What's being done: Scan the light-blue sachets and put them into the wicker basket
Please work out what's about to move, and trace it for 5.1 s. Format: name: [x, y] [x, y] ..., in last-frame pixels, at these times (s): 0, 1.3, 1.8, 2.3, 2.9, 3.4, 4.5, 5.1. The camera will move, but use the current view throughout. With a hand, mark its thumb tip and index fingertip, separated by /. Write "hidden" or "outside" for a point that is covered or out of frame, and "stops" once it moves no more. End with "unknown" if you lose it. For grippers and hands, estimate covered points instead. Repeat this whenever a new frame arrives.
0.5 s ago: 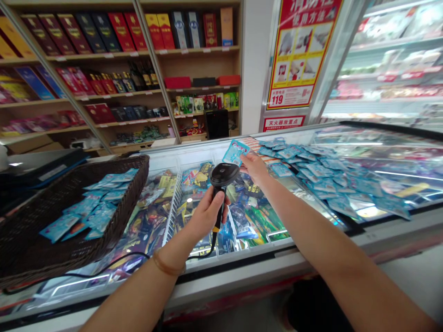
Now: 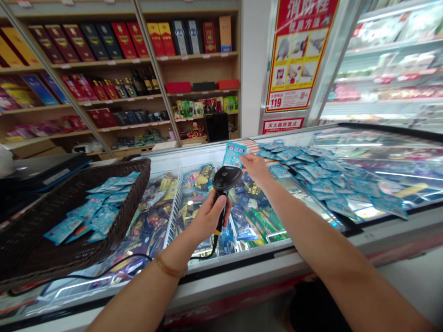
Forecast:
black and yellow barcode scanner: [224, 189] [78, 191] [141, 178] [195, 183] [202, 186] [216, 186] [227, 189] [210, 184]
light-blue sachet: [235, 155] [90, 182] hidden hidden hidden hidden hidden hidden
light-blue sachet: [280, 172] [280, 172] [280, 172] [280, 172] [252, 174] hidden [238, 158] [233, 168]
left hand: [228, 194]/[227, 202] [59, 176]/[87, 188] [132, 165]/[146, 177] [196, 174]/[198, 185] [204, 179]/[206, 189] [218, 186]/[220, 194] [230, 194]/[229, 201] [215, 183]/[214, 192]
right hand: [235, 154]/[243, 165] [129, 170]/[129, 165] [188, 169]/[187, 166] [256, 173]/[262, 166] [249, 179]/[256, 172] unknown

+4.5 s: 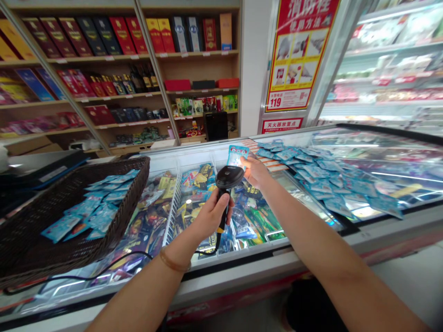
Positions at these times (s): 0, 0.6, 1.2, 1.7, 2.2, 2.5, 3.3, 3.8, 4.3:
black and yellow barcode scanner: [227, 188] [211, 182] [50, 197] [55, 201] [192, 171] [207, 173] [212, 180] stops
light-blue sachet: [238, 157] [233, 167] [145, 170] [110, 204] [69, 245] stops
left hand: [230, 193]/[229, 200] [215, 182]/[214, 191] [25, 178]/[55, 189] [35, 187]/[60, 195] [186, 156]/[197, 170] [207, 163]/[210, 176] [213, 172]/[216, 183] [212, 173]/[216, 181] [215, 173]/[218, 185]
right hand: [236, 156]/[239, 158] [234, 164]/[236, 162] [152, 164]/[158, 165] [140, 177]/[142, 175] [220, 166]/[218, 166] [250, 170]/[247, 166] [266, 173]/[263, 172] [245, 173]/[241, 171] unknown

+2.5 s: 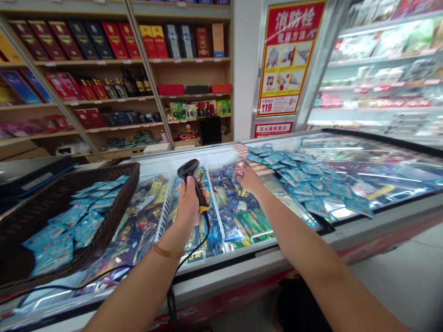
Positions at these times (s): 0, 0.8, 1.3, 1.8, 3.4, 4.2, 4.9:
black and yellow barcode scanner: [193, 181] [198, 188] [199, 188] [200, 188] [209, 187] [179, 182] [36, 218]
light-blue sachet: hidden hidden hidden hidden [216, 160] [202, 168] [103, 192]
left hand: [192, 172]/[197, 183] [198, 180]/[203, 190] [198, 181]/[203, 188] [201, 181]/[205, 191] [215, 187]/[213, 195] [182, 173]/[185, 185] [15, 203]/[36, 209]
right hand: [238, 176]/[236, 171] [253, 178]/[251, 177] [234, 179]/[231, 176] unknown

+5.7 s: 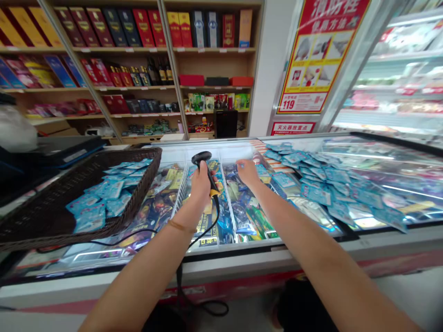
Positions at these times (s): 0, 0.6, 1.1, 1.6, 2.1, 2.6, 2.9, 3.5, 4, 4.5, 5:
black and yellow barcode scanner: [206, 169] [220, 179] [228, 181] [240, 181] [240, 181] [212, 170] [135, 170] [106, 184] [210, 165] [231, 179] [230, 179]
light-blue sachet: [262, 171] [241, 173] [244, 165] [247, 154] [248, 153] [233, 160] [176, 161] hidden hidden hidden hidden
light-blue sachet: [284, 180] [284, 180] [284, 180] [284, 180] [284, 180] [284, 180] [284, 180] [284, 180] [284, 180] [273, 180] [263, 181]
left hand: [203, 158]/[209, 169] [221, 169]/[221, 181] [233, 174]/[230, 185] [246, 184]/[241, 192] [245, 185]/[241, 193] [218, 165]/[216, 176] [127, 156]/[138, 169] [93, 165]/[108, 178] [212, 158]/[215, 170] [234, 171]/[233, 182] [232, 171]/[232, 183]
right hand: [238, 167]/[234, 163] [240, 175]/[248, 172] unknown

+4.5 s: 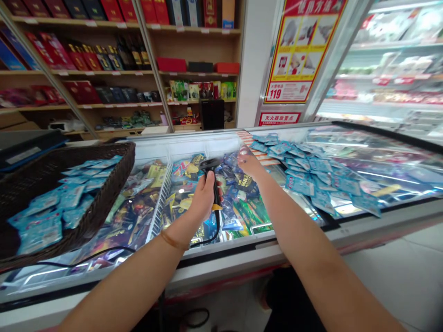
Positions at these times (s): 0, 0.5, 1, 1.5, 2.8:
black and yellow barcode scanner: [212, 176] [211, 177] [211, 175] [223, 176] [169, 166]
light-blue sachet: [259, 174] [249, 175] [233, 153] [234, 145] [213, 159]
left hand: [214, 167]/[215, 179] [212, 167]/[214, 180] [214, 169]/[214, 179] [228, 177]/[226, 186] [170, 156]/[177, 171]

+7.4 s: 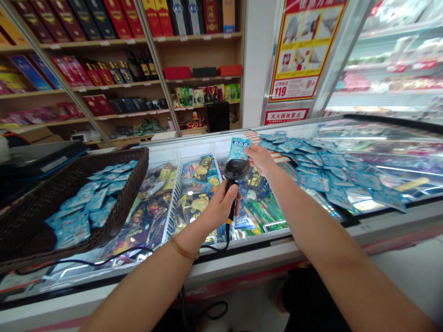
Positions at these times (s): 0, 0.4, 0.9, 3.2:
black and yellow barcode scanner: [235, 180] [165, 163] [85, 186] [204, 175]
left hand: [239, 183]/[237, 193] [163, 152]/[173, 166] [71, 174]/[95, 184] [205, 165]/[208, 178]

